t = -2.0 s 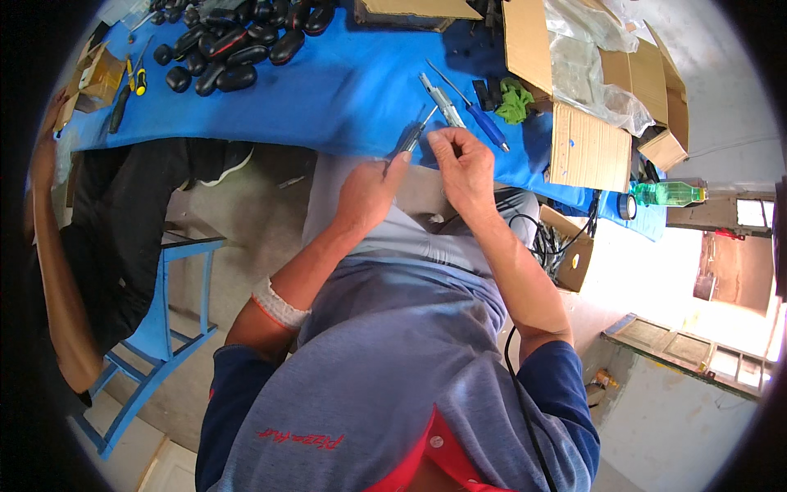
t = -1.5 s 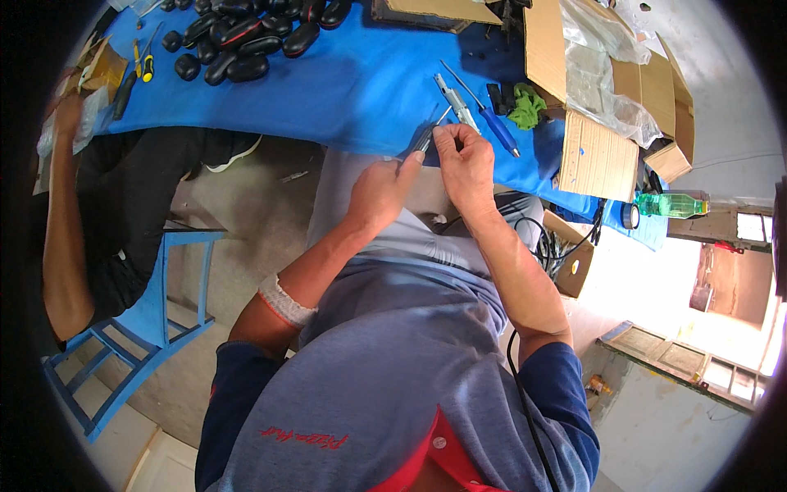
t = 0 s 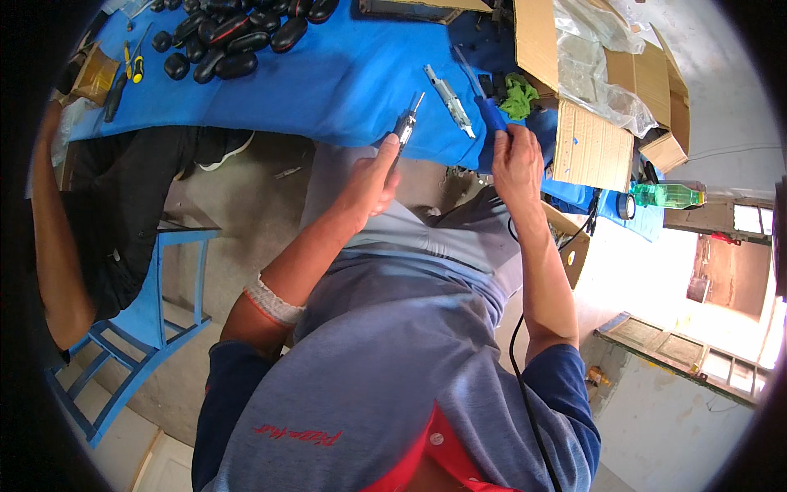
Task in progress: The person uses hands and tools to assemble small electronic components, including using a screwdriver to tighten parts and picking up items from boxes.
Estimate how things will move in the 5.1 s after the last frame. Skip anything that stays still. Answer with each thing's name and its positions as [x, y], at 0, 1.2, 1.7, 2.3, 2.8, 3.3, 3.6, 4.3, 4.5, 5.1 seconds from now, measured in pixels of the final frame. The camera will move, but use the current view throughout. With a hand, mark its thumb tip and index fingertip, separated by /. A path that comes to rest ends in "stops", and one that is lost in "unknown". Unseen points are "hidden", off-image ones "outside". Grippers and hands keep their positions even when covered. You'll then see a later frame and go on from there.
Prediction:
blue-handled screwdriver: [483, 105] [500, 162] [499, 160] [499, 159] [498, 161] [498, 160] [498, 158] [497, 160] [499, 156] [498, 142]
right hand: [501, 133]/[511, 123] [535, 184]/[532, 173] [535, 180]/[530, 172] [535, 177]/[530, 170] [535, 178]/[528, 171] [535, 177]/[528, 170] [535, 177]/[529, 170] [533, 177]/[528, 171] [533, 176]/[530, 167] [551, 150]/[534, 146]

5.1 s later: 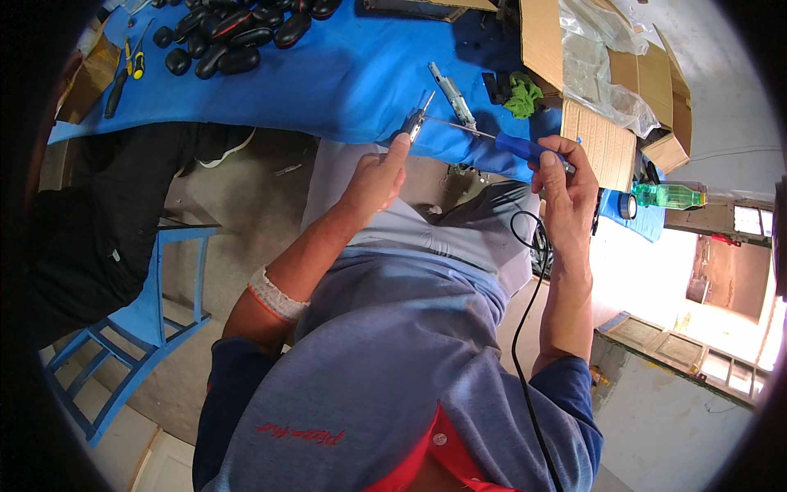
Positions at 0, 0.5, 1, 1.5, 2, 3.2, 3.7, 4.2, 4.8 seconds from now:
blue-handled screwdriver: [503, 140] [504, 131] [508, 126] [508, 125] [511, 126] [509, 127] [507, 133] [523, 111] [479, 99]
right hand: [555, 149]/[539, 144] [551, 136]/[540, 139] [557, 124]/[546, 126] [559, 121]/[548, 127] [560, 120]/[549, 130] [548, 136]/[545, 125] [545, 138]/[543, 127] [547, 133]/[550, 125] [452, 117]/[457, 115]

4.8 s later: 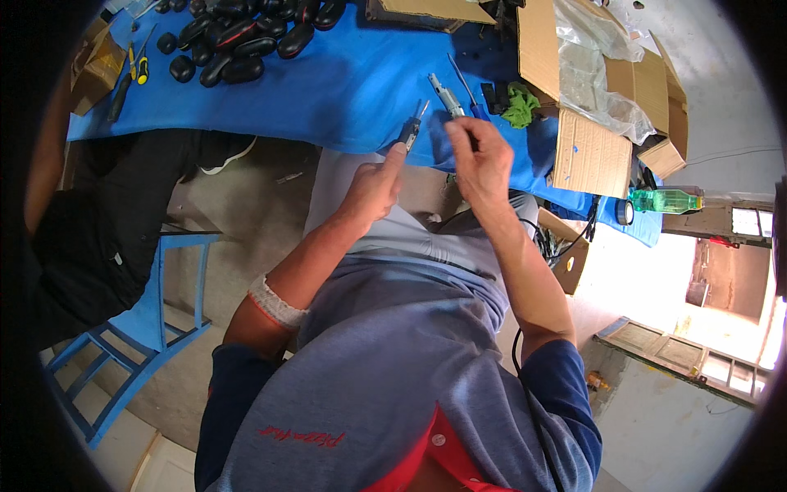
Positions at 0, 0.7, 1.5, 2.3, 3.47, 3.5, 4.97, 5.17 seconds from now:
blue-handled screwdriver: [476, 109] [476, 109] [476, 109] [476, 109] [505, 186] [502, 193] [468, 201] [468, 201]
left hand: [401, 144]/[391, 187] [408, 148]/[395, 188] [403, 145]/[396, 189] [391, 143]/[394, 189] [383, 140]/[393, 185] [383, 140]/[393, 185] unknown
right hand: [452, 128]/[457, 126] [424, 129]/[429, 129] [429, 131]/[430, 123] outside [537, 211]/[534, 196] [536, 218]/[532, 203] [500, 225]/[500, 206] [500, 225]/[499, 208]

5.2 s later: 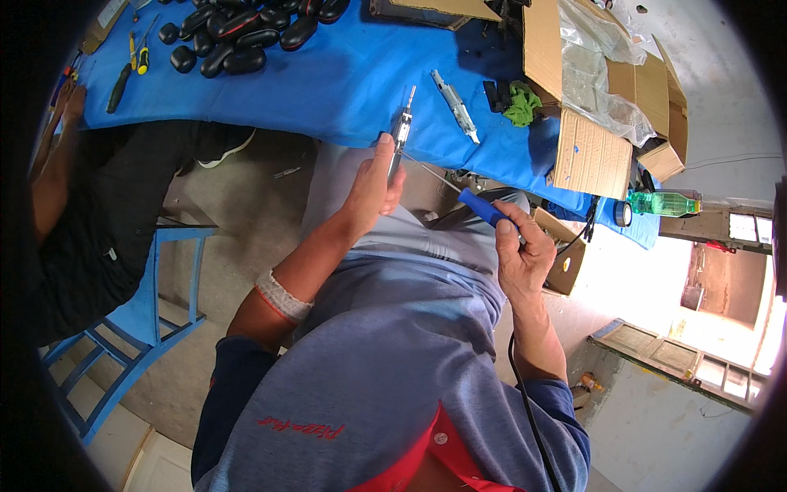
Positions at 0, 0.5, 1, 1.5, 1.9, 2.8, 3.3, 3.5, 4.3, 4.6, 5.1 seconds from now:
blue-handled screwdriver: [467, 198] [472, 190] [472, 166] [474, 157] [473, 163] [466, 173] [462, 171] [469, 169] [465, 172] [464, 177] [465, 171]
right hand: [499, 222]/[499, 205] [523, 207]/[508, 199] [539, 160]/[512, 166] [523, 152]/[513, 160] [519, 160]/[511, 168] [512, 171]/[510, 183] [519, 171]/[508, 177] [526, 166]/[526, 188] [513, 178]/[515, 186] [509, 182]/[516, 189] [517, 179]/[517, 178]

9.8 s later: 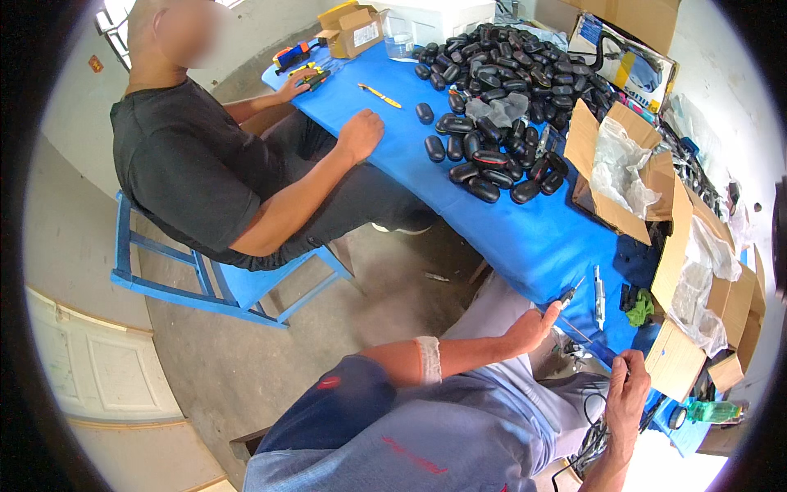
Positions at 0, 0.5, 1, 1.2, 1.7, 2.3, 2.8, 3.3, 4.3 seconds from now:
right hand: [620, 358]/[619, 362] [629, 354]/[620, 362] [625, 354]/[620, 354] [627, 353]/[623, 356] [628, 352]/[624, 359] [617, 353]/[618, 351] [623, 357]/[620, 355] [635, 348]/[627, 359] [619, 356]/[622, 357]

